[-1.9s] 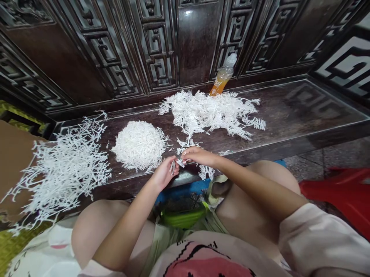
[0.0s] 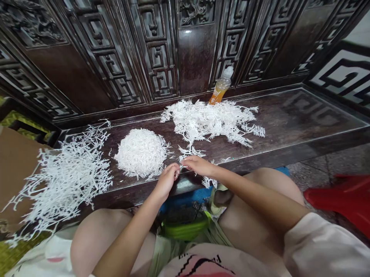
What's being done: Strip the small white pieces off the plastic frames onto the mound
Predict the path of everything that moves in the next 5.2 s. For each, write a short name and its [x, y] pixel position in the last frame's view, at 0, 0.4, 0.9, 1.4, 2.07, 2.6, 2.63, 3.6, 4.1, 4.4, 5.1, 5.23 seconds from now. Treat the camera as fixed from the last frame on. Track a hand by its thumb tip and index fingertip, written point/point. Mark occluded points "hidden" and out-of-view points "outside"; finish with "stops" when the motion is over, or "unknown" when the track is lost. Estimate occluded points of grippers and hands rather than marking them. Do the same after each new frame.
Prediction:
white branched plastic frame: [200, 169] [211, 155] [203, 161] [202, 161] [201, 173] [194, 176] [194, 175] [178, 163] [183, 172] [177, 151] [180, 171] [177, 187]
handful of small white plastic pieces: [153, 168] [142, 166] [124, 154] hidden hidden hidden hidden hidden hidden hidden hidden hidden
left hand: [178, 166]/[179, 171] [145, 158]/[142, 162] [118, 149]/[120, 147] [133, 149]/[137, 144] [192, 176]/[192, 169] [183, 165]/[186, 167] [182, 164]/[186, 166] [162, 154]/[170, 155] [173, 159]/[179, 155] [169, 160]/[165, 148] [173, 159]/[174, 154] [175, 160]/[180, 159]
right hand: [181, 162]/[186, 168] [202, 134]/[206, 141] [191, 147]/[195, 154] [188, 150]/[192, 155] [185, 154]/[185, 158] [187, 150]/[184, 155] [188, 148]/[185, 154] [193, 163]/[192, 160] [184, 162]/[182, 159] [183, 152]/[185, 161] [189, 181]/[183, 184] [191, 173]/[180, 174]

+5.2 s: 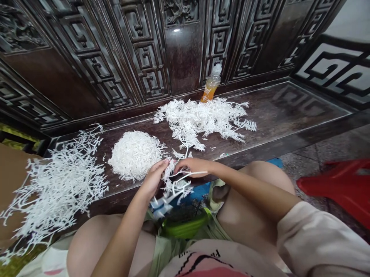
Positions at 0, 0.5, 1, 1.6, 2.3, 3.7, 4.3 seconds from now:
white branched plastic frame: [173, 187] [186, 195] [184, 204] [177, 198] [182, 187] [178, 180] [185, 176]
white branched plastic frame: [182, 155] [183, 160] [189, 162] [188, 163] [197, 157] [197, 147] [197, 147]
left hand: [169, 160]/[174, 159] [185, 172]/[190, 176] [190, 180]/[192, 186] [189, 180]/[189, 183] [177, 170]/[180, 172] [165, 161]/[170, 160] [173, 164]/[174, 161]
right hand: [186, 172]/[176, 174] [189, 150]/[182, 144] [191, 151]/[189, 150] [189, 149]/[189, 151] [192, 146]/[193, 143] [173, 162]/[177, 164] [174, 161]/[176, 161]

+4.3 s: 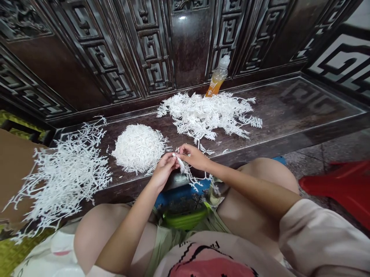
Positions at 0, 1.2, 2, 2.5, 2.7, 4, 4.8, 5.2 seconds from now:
white branched plastic frame: [188, 170] [190, 171] [189, 166] [194, 164] [205, 173] [196, 168] [203, 169] [201, 160]
handful of small white plastic pieces: hidden hidden hidden hidden hidden hidden [178, 177] [172, 167]
left hand: [176, 157]/[177, 155] [171, 155]/[172, 157] [171, 152]/[170, 164] [172, 150]/[170, 160] [154, 145]/[152, 157] [179, 158]/[180, 162] [185, 170]/[179, 175] [172, 161]/[174, 165]
right hand: [177, 155]/[179, 155] [176, 158]/[179, 161] [176, 159]/[181, 162] [183, 163]/[186, 162] [191, 169]/[190, 167] [179, 159]/[183, 161] [191, 170]/[192, 168] [189, 155]/[190, 155]

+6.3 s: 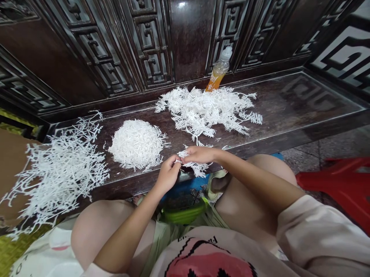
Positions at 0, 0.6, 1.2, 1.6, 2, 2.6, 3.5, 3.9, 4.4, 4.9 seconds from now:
white branched plastic frame: [195, 165] [200, 160] [194, 165] [193, 165] [193, 162] [193, 163] [194, 161] [194, 161] [196, 163] [195, 165]
left hand: [180, 162]/[182, 164] [176, 161]/[174, 164] [180, 157]/[179, 158] [177, 160]/[179, 162] [176, 163]/[178, 166] [180, 159]/[180, 165] [179, 156]/[179, 161] [180, 159]/[179, 154] [178, 162]/[183, 160] [182, 165]/[183, 165]
right hand: [183, 162]/[190, 164] [185, 151]/[185, 152] [182, 158]/[183, 158] [180, 162]/[180, 162] [182, 161]/[185, 164] [183, 163]/[187, 166] [184, 158]/[185, 158] [185, 158]/[185, 158] [186, 160]/[190, 160] [186, 163]/[185, 164]

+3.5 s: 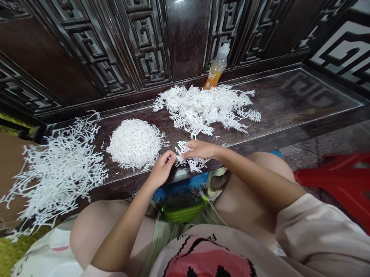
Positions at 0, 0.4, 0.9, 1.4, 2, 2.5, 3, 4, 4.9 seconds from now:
left hand: [177, 155]/[177, 160] [178, 158]/[177, 153] [176, 161]/[181, 159] [180, 164]/[182, 164] [176, 155]/[175, 156] [179, 158]/[177, 159] [179, 161]/[182, 163] [176, 158]/[176, 163] [176, 156]/[172, 162]

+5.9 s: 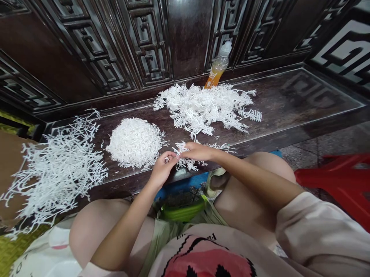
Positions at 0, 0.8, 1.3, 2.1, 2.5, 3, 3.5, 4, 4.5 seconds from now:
left hand: [179, 156]/[177, 158] [177, 159]/[176, 161] [177, 160]/[176, 163] [165, 156]/[165, 155] [179, 156]/[177, 159] [175, 157]/[176, 161] [161, 155]/[161, 154] [175, 154]/[175, 160] [175, 154]/[176, 159]

